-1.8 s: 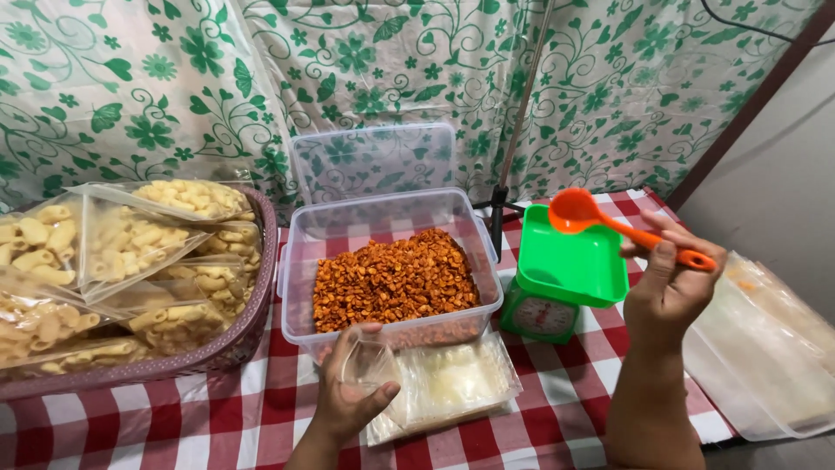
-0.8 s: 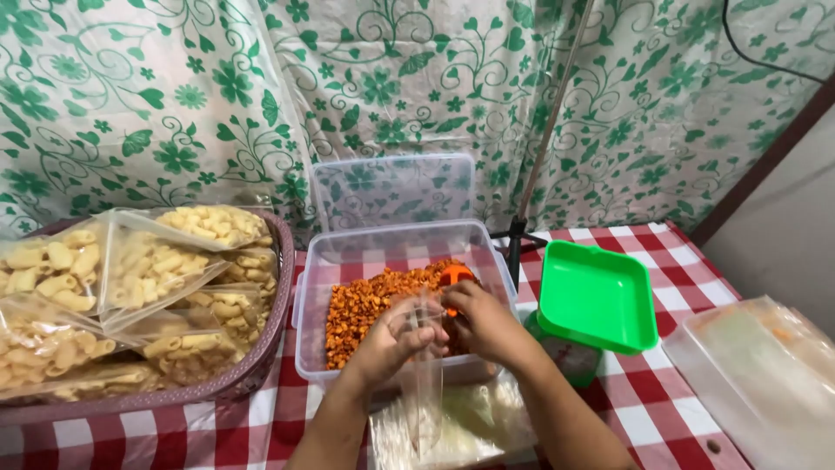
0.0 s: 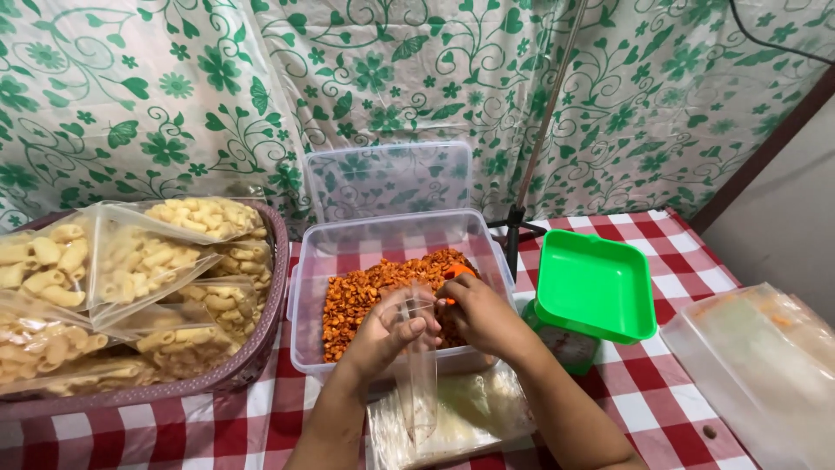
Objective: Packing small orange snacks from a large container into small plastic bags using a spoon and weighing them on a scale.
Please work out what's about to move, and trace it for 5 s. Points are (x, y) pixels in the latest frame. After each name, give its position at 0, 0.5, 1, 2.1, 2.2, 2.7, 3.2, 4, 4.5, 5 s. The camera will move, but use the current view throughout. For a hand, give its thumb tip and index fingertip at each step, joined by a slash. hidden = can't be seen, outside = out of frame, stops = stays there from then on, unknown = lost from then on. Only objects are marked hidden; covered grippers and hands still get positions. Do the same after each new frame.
orange plastic spoon: (457, 275) (454, 296) (472, 277) (480, 295) (480, 295) (481, 292) (484, 294) stops
right hand: (450, 310)/(441, 300) (455, 305)/(448, 300) (459, 278)/(459, 288) (474, 281)/(468, 287) stops

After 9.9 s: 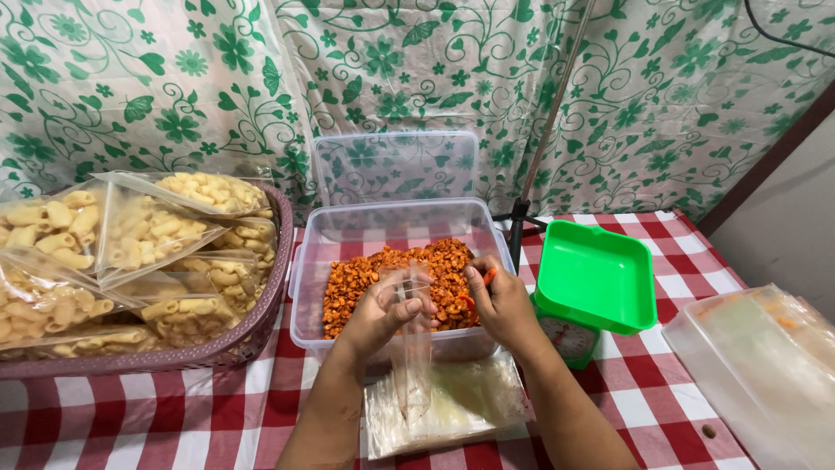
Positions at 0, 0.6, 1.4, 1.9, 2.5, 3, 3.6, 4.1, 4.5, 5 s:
small clear plastic bag: (412, 342) (413, 343) (441, 329) (440, 340) stops
left hand: (421, 303)/(432, 280) (423, 304)/(434, 282) (457, 289)/(463, 267) (459, 300)/(463, 280) (458, 298)/(462, 279) stops

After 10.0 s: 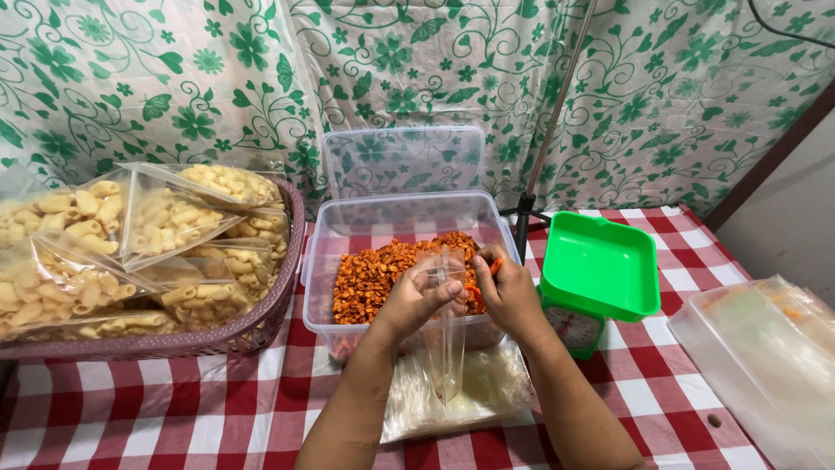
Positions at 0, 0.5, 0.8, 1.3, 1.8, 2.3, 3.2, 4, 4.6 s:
orange plastic spoon: (489, 274) (489, 275) (489, 275) (489, 275) (489, 274) (489, 275) (508, 219) (467, 271) (486, 231)
left hand: (459, 282)/(462, 264) (459, 282)/(462, 264) (459, 281)/(461, 265) (459, 282)/(463, 264) (458, 282)/(461, 265) (458, 282)/(461, 265) (460, 289)/(461, 272) (465, 293)/(465, 298) (464, 292)/(462, 272)
right hand: (478, 261)/(475, 264) (478, 260)/(473, 262) (478, 261)/(474, 262) (478, 261)/(473, 263) (478, 261)/(474, 262) (478, 260)/(473, 263) (533, 198)/(536, 190) (482, 292)/(476, 294) (491, 253)/(471, 247)

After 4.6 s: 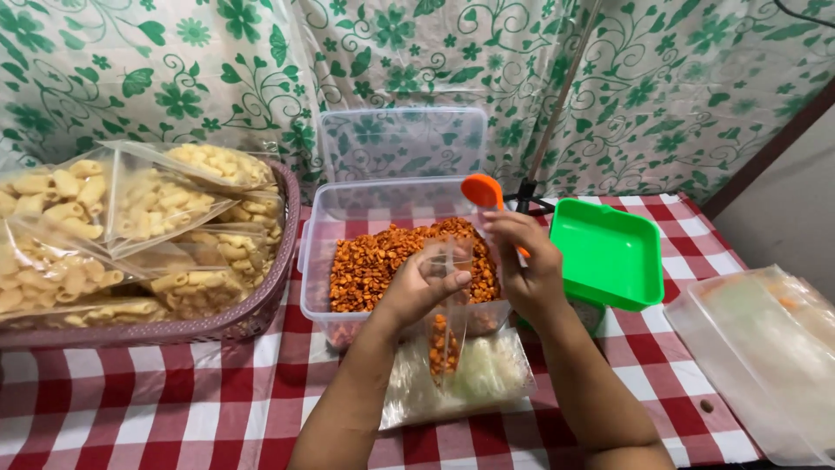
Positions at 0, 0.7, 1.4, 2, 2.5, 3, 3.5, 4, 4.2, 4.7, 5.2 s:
orange plastic spoon: (497, 213) (490, 225) (485, 234) stops
right hand: (502, 235)/(482, 229) (464, 267)/(453, 264) (475, 242)/(466, 241) (472, 242)/(466, 240) (476, 237)/(471, 234) (471, 248)/(473, 234) (470, 245)/(471, 233) (471, 249)/(471, 234) stops

